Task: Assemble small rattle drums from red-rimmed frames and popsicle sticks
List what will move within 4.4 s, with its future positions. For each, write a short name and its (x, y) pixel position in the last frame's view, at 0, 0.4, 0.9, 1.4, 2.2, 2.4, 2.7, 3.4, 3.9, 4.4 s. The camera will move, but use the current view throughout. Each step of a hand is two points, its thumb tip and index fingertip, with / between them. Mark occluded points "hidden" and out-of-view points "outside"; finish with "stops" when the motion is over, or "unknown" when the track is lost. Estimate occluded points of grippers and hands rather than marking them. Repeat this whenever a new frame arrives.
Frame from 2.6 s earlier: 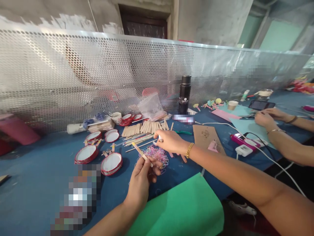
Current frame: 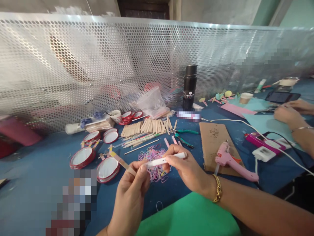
white marker pen: (166, 160) (167, 151) (173, 148) stops
yellow-tipped popsicle stick: (124, 164) (127, 161) (142, 166) (154, 170) (159, 165) (155, 164) (142, 161) (146, 161) (148, 164) (150, 166)
left hand: (146, 164)/(148, 169) (149, 165)/(148, 161) (156, 170)/(162, 171) (167, 179)/(170, 185) (166, 176)/(167, 176) (163, 176)/(163, 175) (155, 171)/(155, 167) (140, 157)/(141, 155) (142, 160)/(142, 157) (145, 162)/(146, 159)
right hand: (166, 157)/(166, 162) (168, 152)/(167, 152) (171, 154)/(171, 150) (156, 173)/(157, 175) (160, 166)/(162, 166) (159, 165)/(159, 163) (155, 170)/(158, 173) (158, 169)/(163, 174) (169, 161)/(167, 163) (236, 166)/(235, 162)

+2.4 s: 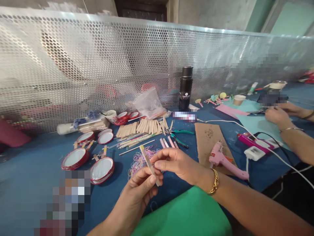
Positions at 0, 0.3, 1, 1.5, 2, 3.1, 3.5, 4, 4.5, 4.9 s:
yellow-tipped popsicle stick: (150, 165) (137, 161) (141, 162) (143, 165) (145, 167) (143, 169) stops
pink hot glue gun: (220, 156) (220, 156) (220, 156) (220, 156) (219, 157) (210, 157) (185, 182) (183, 180) stops
left hand: (158, 177)/(158, 175) (149, 171)/(150, 168) (135, 157)/(136, 156) (136, 161)/(137, 158) (140, 163)/(141, 160) (136, 163)/(138, 161) (138, 165)/(140, 163) stops
right hand: (154, 166)/(154, 164) (150, 171)/(153, 173) (153, 170)/(157, 175) (163, 162)/(162, 163) (229, 165)/(228, 162) (220, 173)/(200, 166) (193, 195)/(179, 187) (190, 192)/(178, 182) stops

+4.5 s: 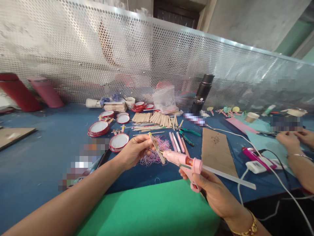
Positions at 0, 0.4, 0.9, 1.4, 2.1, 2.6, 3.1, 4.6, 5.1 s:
yellow-tipped popsicle stick: (157, 148) (157, 148) (157, 148) (157, 148) (156, 147) (156, 147) (156, 147) (157, 148) (163, 162)
pink hot glue gun: (186, 164) (187, 164) (187, 164) (188, 163) (188, 164) (188, 164) (191, 164) (214, 157) (215, 156)
left hand: (154, 141)/(154, 143) (154, 142)/(153, 143) (154, 141)/(154, 143) (154, 141)/(154, 142) (153, 140)/(153, 141) (153, 140)/(153, 141) (153, 140)/(152, 141) (154, 142)/(153, 143) (162, 154)/(160, 155)
right hand: (191, 173)/(181, 166) (192, 172)/(181, 166) (192, 172)/(183, 166) (193, 172)/(183, 166) (194, 173)/(185, 167) (193, 172)/(183, 167) (201, 170)/(188, 172) (219, 163)/(223, 152) (219, 158)/(219, 149)

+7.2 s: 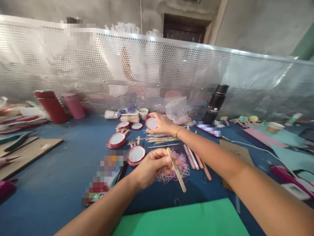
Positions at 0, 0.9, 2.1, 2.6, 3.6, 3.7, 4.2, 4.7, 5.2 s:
yellow-tipped popsicle stick: (177, 170) (173, 155) (171, 151) (171, 152) (172, 152) (173, 151) (173, 150) (176, 148) (176, 147)
red-rimmed drum frame: (152, 123) (196, 163) (184, 168) (183, 168) (183, 167) (183, 167) (184, 166) (186, 163) (186, 164)
left hand: (173, 160)/(173, 160) (172, 149)/(168, 150) (174, 148)/(169, 152) (175, 149)/(170, 153) (176, 150)/(171, 154) (176, 149)/(171, 153) (174, 150)/(172, 152) (180, 155)/(181, 156) (179, 156)/(180, 158)
right hand: (151, 131)/(149, 116) (192, 173)/(195, 150) (183, 180)/(185, 157) (182, 179)/(184, 157) (182, 179)/(184, 157) (182, 179)/(184, 157) (182, 178)/(185, 156) (184, 174)/(187, 154) (183, 175)/(188, 153)

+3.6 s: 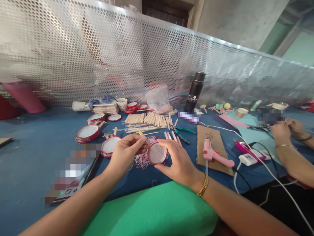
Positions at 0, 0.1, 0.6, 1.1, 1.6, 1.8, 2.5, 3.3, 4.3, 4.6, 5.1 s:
yellow-tipped popsicle stick: (146, 140) (146, 140) (148, 139) (151, 136) (151, 135) (151, 135) (151, 135) (151, 134) (146, 132) (141, 128) (127, 119)
red-rimmed drum frame: (157, 153) (157, 153) (158, 152) (160, 149) (160, 150) (161, 150) (160, 151) (159, 152) (151, 149) (146, 144) (133, 135)
left hand: (149, 138)/(146, 143) (149, 138)/(146, 142) (147, 138)/(147, 140) (154, 143)/(156, 144) (153, 144)/(155, 145) (155, 145)/(156, 145) (158, 147)/(157, 146) (157, 148)/(155, 147) (152, 144)/(150, 144) (147, 140)/(145, 140) (134, 131)/(130, 132)
right hand: (157, 164)/(158, 144) (157, 165)/(158, 144) (157, 164)/(159, 143) (159, 160)/(161, 140) (158, 161)/(161, 140) (158, 160)/(161, 140) (158, 162)/(160, 141) (158, 162)/(160, 142) (161, 163)/(166, 139) (168, 155)/(173, 133) (170, 152)/(173, 134)

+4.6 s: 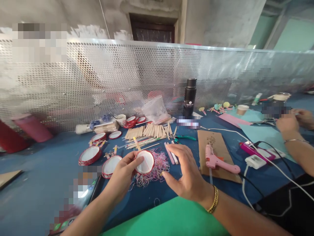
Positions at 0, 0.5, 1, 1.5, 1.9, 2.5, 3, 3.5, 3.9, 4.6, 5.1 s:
yellow-tipped popsicle stick: (138, 146) (122, 140) (126, 178) (125, 178) (125, 182) (128, 180) (132, 178) hidden hidden hidden hidden
red-rimmed drum frame: (144, 162) (130, 155) (122, 203) (124, 200) (125, 201) (121, 199) (117, 196) stops
plain wooden stick: hidden hidden hidden hidden hidden (165, 155) (179, 148) (164, 142) (161, 142) (161, 143) (165, 146)
green-handled cutting pliers: (183, 139) (183, 139) (183, 139) (183, 139) (183, 139) (183, 139) (183, 139) (183, 139) (180, 139) (192, 153) (181, 165)
left hand: (145, 157)/(144, 156) (132, 151)/(129, 151) (128, 192)/(127, 182) (122, 194)/(126, 179) (126, 198)/(128, 183) (160, 161)/(160, 154) (171, 154)/(171, 153) (158, 151)/(159, 150) (155, 152)/(159, 151) (156, 151)/(159, 146) (158, 154)/(162, 150)
right hand: (167, 171)/(168, 149) (169, 167)/(169, 148) (167, 167)/(164, 154) (154, 148)/(153, 149) (156, 143)/(155, 145) (174, 149)/(176, 153) (226, 159)/(226, 158) (190, 148)/(190, 142) (184, 147)/(181, 135) (199, 163)/(181, 153) (191, 185)/(177, 153)

